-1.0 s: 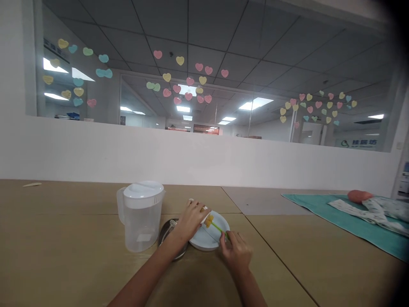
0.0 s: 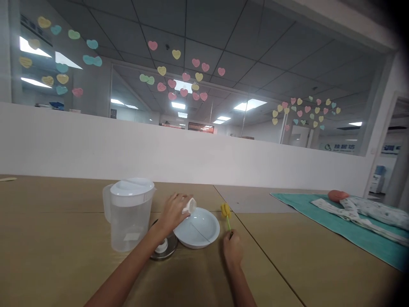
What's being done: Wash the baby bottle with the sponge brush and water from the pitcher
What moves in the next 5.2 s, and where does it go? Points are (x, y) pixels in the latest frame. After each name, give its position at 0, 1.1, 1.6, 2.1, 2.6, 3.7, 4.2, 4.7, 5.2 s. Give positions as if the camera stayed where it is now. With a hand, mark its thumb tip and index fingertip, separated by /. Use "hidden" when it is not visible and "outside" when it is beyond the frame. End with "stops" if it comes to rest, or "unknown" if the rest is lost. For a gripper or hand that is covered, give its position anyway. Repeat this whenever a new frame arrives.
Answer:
baby bottle with white handles: (187, 206) (192, 262) (189, 264) stops
thin wire straw brush: (199, 230) (199, 230) (199, 230) (199, 230) (199, 230) (199, 230) (199, 230) (197, 230) (205, 220)
bottle straw with disc and white weighted ball: hidden (154, 237) (154, 237) (154, 237) (154, 237) hidden hidden (175, 206) (191, 206)
left hand: (189, 210)/(194, 196) (198, 271)/(211, 232) (202, 249)/(210, 210) (116, 177)/(114, 177) (176, 203)/(182, 192) (174, 224)/(172, 228) unknown

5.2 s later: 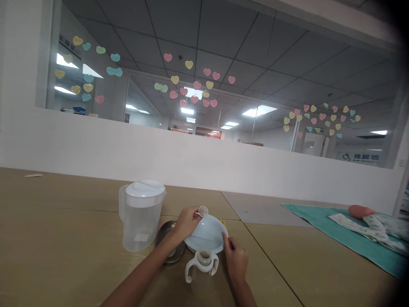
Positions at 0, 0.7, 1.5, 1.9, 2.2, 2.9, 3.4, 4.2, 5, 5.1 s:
bottle straw with disc and white weighted ball: (201, 211) (201, 221) (201, 226) (205, 227) (206, 226) (209, 228) (211, 228) (209, 227) (214, 230) (214, 230)
left hand: (200, 215)/(204, 218) (203, 221)/(206, 223) (200, 224)/(204, 225) (201, 225)/(205, 227) (202, 225)/(205, 224) (206, 227)/(209, 226) (209, 227)/(212, 228) stops
right hand: (224, 236)/(224, 245) (243, 232)/(238, 237) (250, 233)/(245, 237) (238, 231)/(237, 227) unknown

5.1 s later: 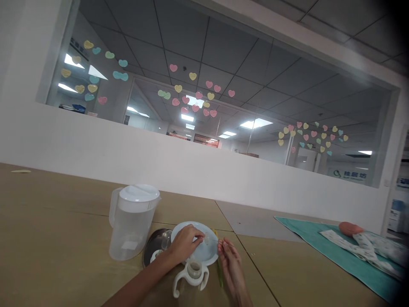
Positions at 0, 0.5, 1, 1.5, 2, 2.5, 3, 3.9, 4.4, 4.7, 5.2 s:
thin wire straw brush: (213, 241) (215, 243) (222, 242) (216, 243) (217, 242) (217, 243) (216, 239) (210, 244) (206, 247) (208, 243) (210, 242)
bottle straw with disc and white weighted ball: (206, 240) (210, 243) (206, 243) (208, 245) (213, 242) (214, 242) (210, 236) (198, 232) (195, 234) (192, 243) (197, 237)
left hand: (203, 238)/(206, 239) (206, 240)/(209, 242) (205, 242)/(208, 242) (206, 245)/(209, 245) (208, 240)/(212, 240) (209, 239)/(213, 238) (206, 233)/(208, 234) (199, 229)/(202, 230) (189, 232)/(195, 235) (188, 238)/(195, 242) (200, 238)/(200, 237)
right hand: (225, 244)/(224, 240) (220, 245)/(217, 241) (239, 244)/(233, 240) (227, 243)/(225, 242) (223, 242)/(219, 241) (220, 242)/(219, 241) (234, 242)/(235, 245) (253, 251)/(252, 255) (227, 242)/(228, 244) (222, 247)/(223, 249) (226, 248)/(224, 248)

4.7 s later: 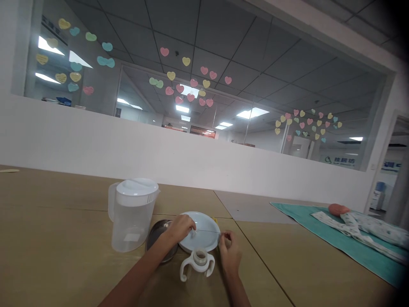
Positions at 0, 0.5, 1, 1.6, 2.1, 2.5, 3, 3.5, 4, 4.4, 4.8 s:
bottle straw with disc and white weighted ball: (193, 232) (198, 226) (209, 218) (212, 225) (197, 266) stops
white bottle collar with nipple: (162, 249) (162, 249) (162, 249) (162, 249) (162, 249) (162, 249) (198, 216) (211, 228) (215, 229) (217, 229) (232, 231)
left hand: (189, 228)/(195, 231) (201, 226)/(200, 226) (210, 220)/(211, 217) (212, 228)/(214, 224) (196, 249)/(209, 236) (178, 245)/(177, 234) (191, 217)/(195, 215) (208, 226)/(209, 225) (211, 228)/(210, 231) (214, 233)/(211, 235) (214, 233)/(215, 240)
right hand: (222, 233)/(223, 235) (226, 234)/(224, 234) (225, 235)/(222, 236) (224, 235)/(221, 236) (223, 235)/(220, 237) (222, 235)/(219, 237) (219, 233)/(219, 229) (207, 236)/(213, 221) (212, 234)/(215, 222) (215, 234)/(217, 222) (224, 231)/(233, 228)

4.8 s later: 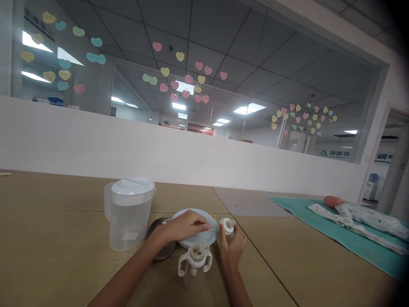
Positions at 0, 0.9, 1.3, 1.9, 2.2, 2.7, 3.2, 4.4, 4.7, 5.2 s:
white bottle collar with nipple: (228, 227) (206, 246) (206, 246) (200, 247) (200, 247) (194, 248) (196, 247) (195, 245) (194, 248) (196, 249)
left hand: (210, 229)/(212, 236) (199, 259)/(203, 244) (198, 264)/(204, 246) (192, 270)/(202, 243) (191, 267)/(202, 241) (189, 267)/(201, 244) (190, 267)/(199, 244) (187, 263)/(198, 245) (190, 268)/(199, 246) (187, 263)/(196, 249)
right hand: (222, 227)/(230, 224) (204, 255)/(204, 242) (206, 253)/(206, 238) (198, 251)/(196, 243) (198, 249)/(197, 241) (204, 250)/(202, 234) (209, 245)/(201, 236) (193, 262)/(189, 258) (206, 249)/(207, 242) (205, 250)/(204, 246)

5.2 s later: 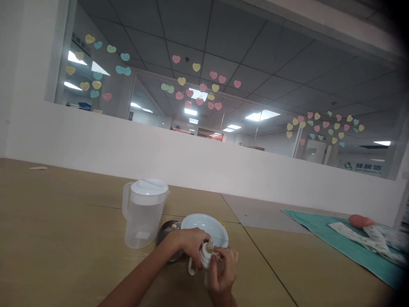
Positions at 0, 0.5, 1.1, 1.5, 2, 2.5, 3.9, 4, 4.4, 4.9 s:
clear bottle cap: (175, 227) hidden hidden hidden (176, 233) (208, 231) (208, 240) stops
left hand: (197, 266)/(206, 253) (196, 261)/(213, 242) (196, 262)/(216, 238) (194, 245)/(213, 218) (176, 230)/(186, 214) (206, 229)/(209, 218) (207, 247)/(211, 231) (207, 247)/(211, 231) (208, 249)/(210, 232) (209, 243)/(210, 232)
right hand: (215, 256)/(215, 251) (207, 249)/(213, 243) (204, 250)/(207, 246) (203, 248)/(208, 244) (202, 249)/(207, 243) (201, 249)/(212, 236) (202, 247)/(210, 240) stops

